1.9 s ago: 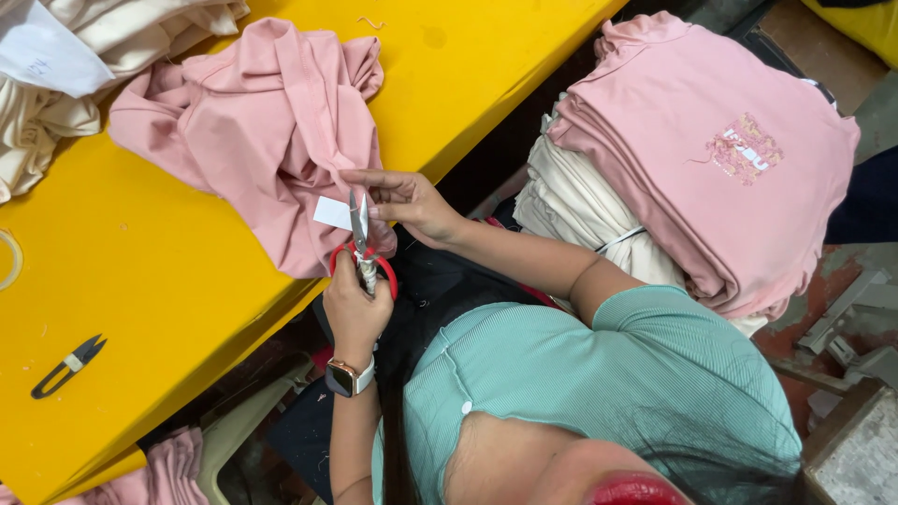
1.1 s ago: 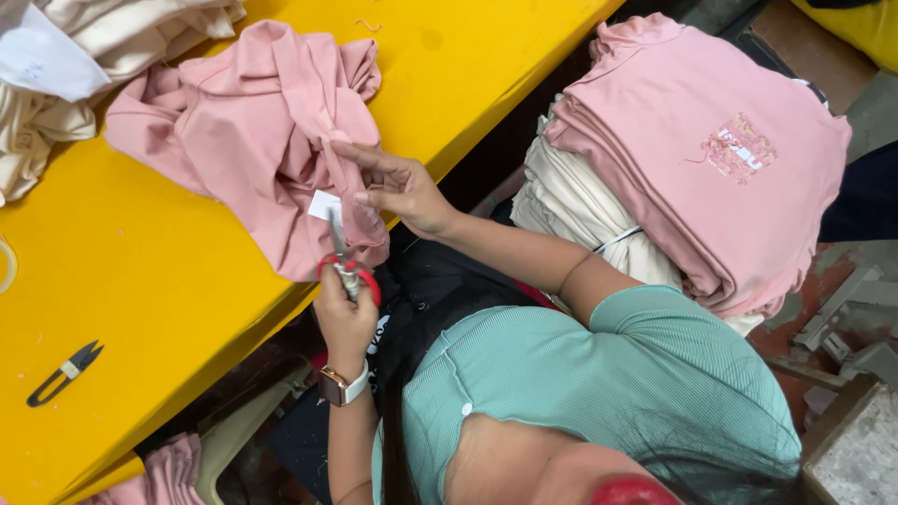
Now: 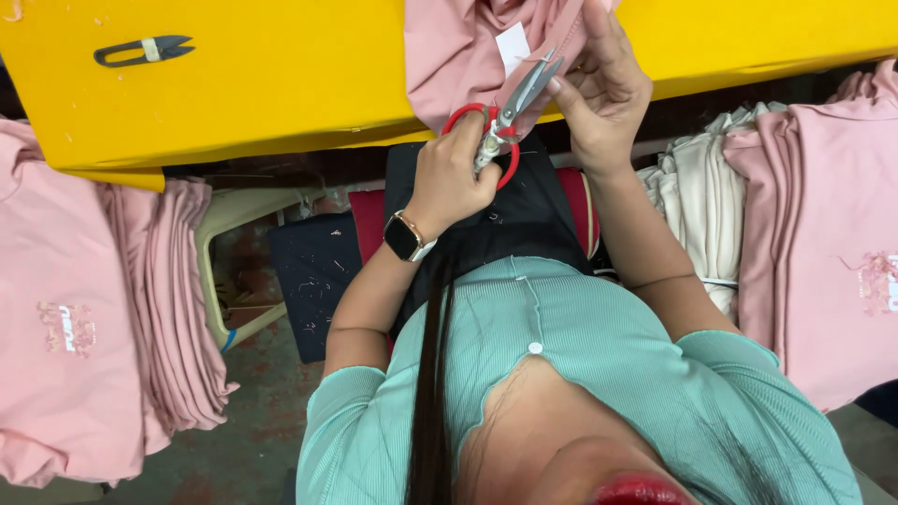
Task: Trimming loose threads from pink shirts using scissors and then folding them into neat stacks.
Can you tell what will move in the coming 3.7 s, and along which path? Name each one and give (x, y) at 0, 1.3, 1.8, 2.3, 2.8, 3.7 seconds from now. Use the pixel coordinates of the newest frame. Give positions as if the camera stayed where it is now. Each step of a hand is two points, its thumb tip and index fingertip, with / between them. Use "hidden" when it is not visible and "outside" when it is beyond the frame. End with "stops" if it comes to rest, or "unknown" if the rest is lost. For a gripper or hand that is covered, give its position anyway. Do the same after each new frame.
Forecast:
pink shirt: (477, 49) (471, 54) (467, 57) (467, 57) (468, 56) (498, 63)
red-handled scissors: (501, 123) (513, 116) (517, 118) (520, 122) (519, 123) (345, 48)
left hand: (482, 164)/(484, 125) (498, 157)/(503, 113) (499, 160)/(503, 122) (502, 162)/(506, 121) (499, 162)/(503, 127) (364, 81)/(343, 63)
right hand: (546, 73)/(593, 5) (551, 75)/(590, 14) (555, 81)/(592, 18) (559, 83)/(595, 20) (562, 79)/(598, 18) (585, 76)/(627, 14)

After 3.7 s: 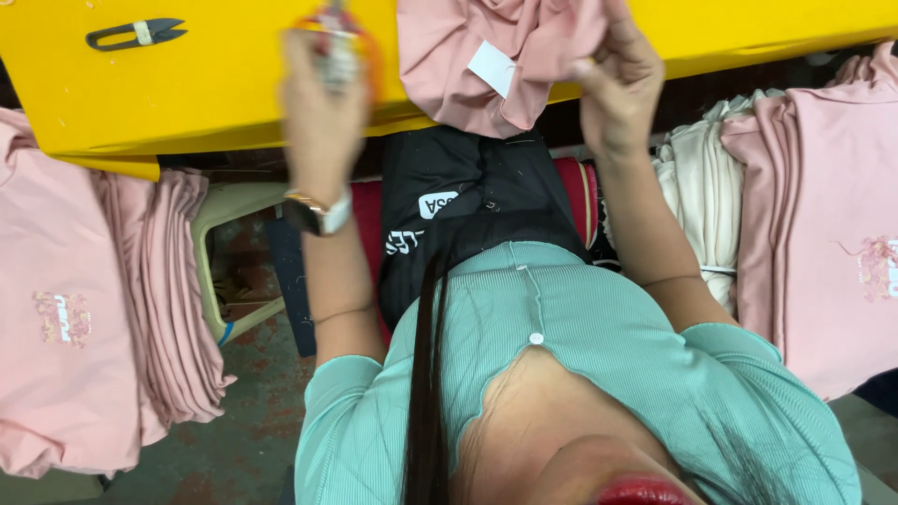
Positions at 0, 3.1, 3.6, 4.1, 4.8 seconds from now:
pink shirt: (491, 49) hidden (536, 61) (531, 19) (471, 7)
red-handled scissors: (337, 31) (223, 41) stops
left hand: (357, 67)/(336, 48) (427, 107)/(404, 71) (431, 74)/(412, 47) unknown

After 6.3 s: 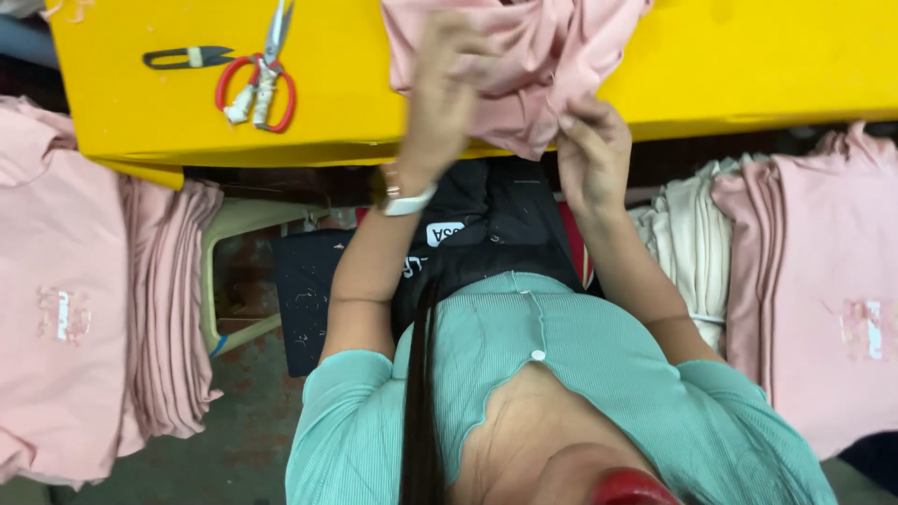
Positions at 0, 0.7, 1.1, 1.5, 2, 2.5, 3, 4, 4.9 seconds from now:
pink shirt: (519, 59) outside (507, 50) (508, 70) outside outside outside (526, 32) (482, 68)
red-handled scissors: (267, 70) (313, 97) (480, 141) (513, 135) (462, 103) (295, 52) (275, 62) stops
left hand: (475, 60)/(483, 61) (334, 122)/(316, 94) (471, 160)/(476, 124) (488, 126)/(503, 111) (454, 121)/(464, 88) (333, 73)/(325, 58) (575, 113)/(582, 120) (546, 124)/(547, 106) (573, 92)/(562, 99)
right hand: (561, 121)/(577, 99) (567, 118)/(570, 93) (587, 131)/(594, 96) (594, 126)/(629, 80) (584, 114)/(614, 72) (558, 127)/(574, 86) (560, 131)/(575, 89) (597, 107)/(622, 71) (567, 117)/(594, 79)

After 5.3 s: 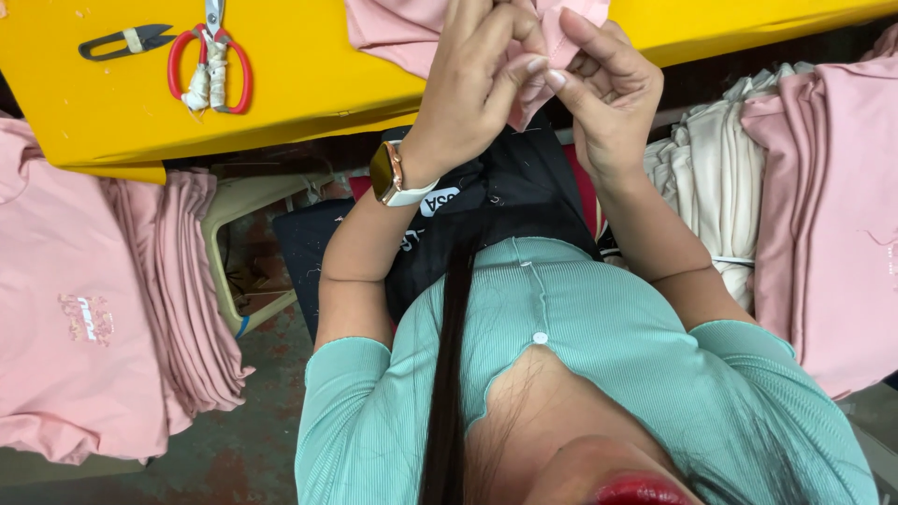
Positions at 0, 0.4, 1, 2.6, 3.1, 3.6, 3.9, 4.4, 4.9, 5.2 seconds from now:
pink shirt: (428, 28) (428, 27) (422, 30) outside outside outside outside outside outside outside
left hand: (540, 50)/(530, 58) (543, 48)/(532, 58) (538, 60)/(524, 58) outside (412, 94)/(384, 25) (459, 126)/(446, 98) (572, 133)/(553, 56) (472, 86)/(503, 44) (407, 97)/(403, 89) (556, 131)/(577, 95)
right hand: (547, 74)/(573, 16) (546, 75)/(570, 14) (541, 77)/(563, 19) (632, 24)/(631, 5) (727, 33)/(720, 29) outside (559, 81)/(541, 72) (809, 60)/(829, 33) (811, 24)/outside (549, 132)/(545, 126)

